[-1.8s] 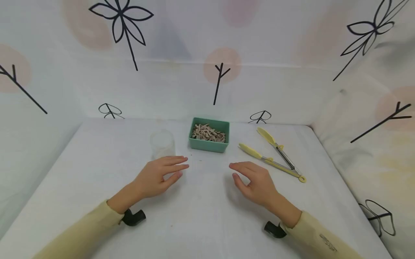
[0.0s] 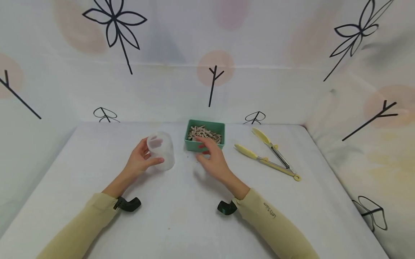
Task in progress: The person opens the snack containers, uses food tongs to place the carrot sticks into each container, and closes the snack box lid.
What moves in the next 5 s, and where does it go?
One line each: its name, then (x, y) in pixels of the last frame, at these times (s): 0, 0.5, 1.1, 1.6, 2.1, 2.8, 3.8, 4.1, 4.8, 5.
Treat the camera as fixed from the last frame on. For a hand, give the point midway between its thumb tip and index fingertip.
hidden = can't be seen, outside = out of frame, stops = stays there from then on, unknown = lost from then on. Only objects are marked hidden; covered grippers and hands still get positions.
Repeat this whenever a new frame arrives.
clear plastic snack container: (161, 153) (177, 156) (189, 162) (192, 164) (196, 167) (196, 169) (195, 167) stops
round clear plastic lid: (160, 142) (182, 149) (198, 153) (202, 156) (206, 159) (208, 162) (208, 163) (209, 161) stops
left hand: (165, 149) (184, 155) (201, 161) (206, 164) (211, 167) (210, 169) (206, 166) stops
right hand: (202, 146) (197, 144) (198, 148) (205, 153) (209, 153) (209, 160) (212, 163) (212, 156) stops

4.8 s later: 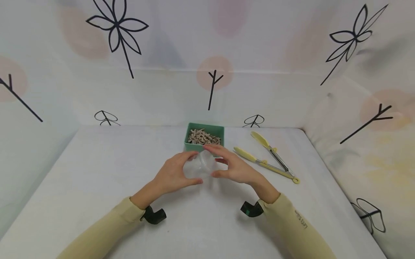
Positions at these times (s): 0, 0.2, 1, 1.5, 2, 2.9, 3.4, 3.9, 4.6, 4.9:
round clear plastic lid: (208, 162) (209, 161) (220, 163) (224, 173) (223, 175) stops
yellow and steel food tongs: (270, 158) (270, 158) (270, 158) (270, 158) (270, 158) (270, 158) (270, 158) (268, 158) (267, 152) (263, 149)
right hand: (212, 160) (210, 157) (220, 161) (225, 170) (224, 175) (257, 152) (271, 151) (267, 155) (269, 150) (264, 149)

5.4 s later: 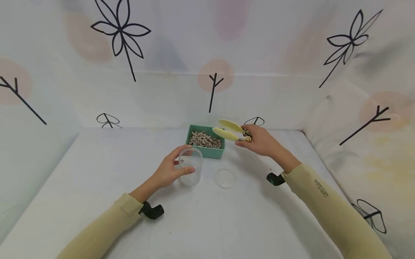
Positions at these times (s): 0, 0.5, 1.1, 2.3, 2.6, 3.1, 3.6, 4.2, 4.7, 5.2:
yellow and steel food tongs: (246, 135) (231, 135) (225, 136) (237, 124) (234, 132) (227, 144) (231, 136) (238, 141) (237, 145) (230, 141)
small bunch of beige sticks: hidden hidden hidden (202, 126) (194, 133) (187, 150) hidden hidden hidden hidden
right hand: (244, 136) (228, 135) (223, 137) (234, 126) (230, 134) (223, 148) (228, 139) (236, 144) (236, 149) (229, 145)

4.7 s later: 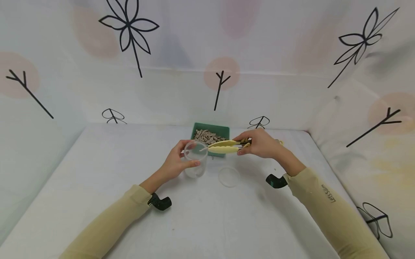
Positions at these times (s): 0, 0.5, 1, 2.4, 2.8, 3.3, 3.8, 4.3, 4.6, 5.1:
yellow and steel food tongs: (244, 145) (238, 140) (240, 133) (240, 128) (242, 127) (241, 124) (234, 141) (236, 142) (238, 135) (236, 136)
small bunch of beige sticks: hidden hidden hidden (210, 133) (212, 132) (208, 130) (198, 147) (196, 166) hidden hidden
right hand: (241, 148) (235, 144) (238, 134) (238, 130) (239, 128) (237, 127) (228, 145) (230, 145) (235, 138) (235, 136)

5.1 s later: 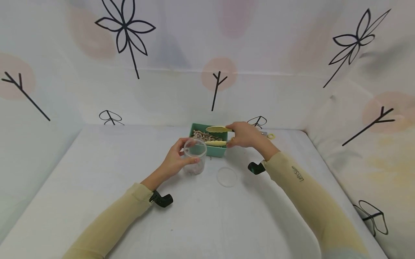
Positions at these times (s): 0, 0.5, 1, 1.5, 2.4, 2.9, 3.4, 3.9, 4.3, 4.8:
yellow and steel food tongs: (233, 136) (229, 134) (231, 134) (237, 131) (247, 132) (248, 129) (249, 128) (248, 121) (237, 119) (218, 122)
small bunch of beige sticks: hidden hidden hidden (205, 134) (211, 132) (210, 131) (211, 133) (204, 130) (199, 142) (195, 150)
right hand: (232, 137) (227, 136) (231, 136) (236, 133) (244, 133) (246, 130) (247, 131) (246, 124) (233, 126) (217, 130)

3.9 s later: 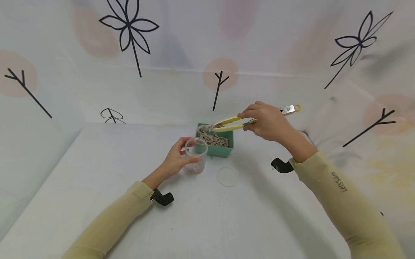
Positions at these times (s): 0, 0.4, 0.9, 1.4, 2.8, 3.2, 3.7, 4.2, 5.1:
yellow and steel food tongs: (250, 121) (239, 119) (220, 121) (213, 130) (240, 129) (237, 129) (235, 129) (244, 122) (244, 129)
small bunch of beige sticks: (206, 129) (200, 142) (197, 149) (196, 163) hidden hidden hidden hidden hidden
small bunch of beige sticks: hidden hidden hidden hidden hidden hidden (209, 139) (212, 129) (212, 129)
right hand: (248, 124) (235, 126) (219, 129) (215, 137) (238, 132) (235, 135) (233, 134) (242, 126) (243, 131)

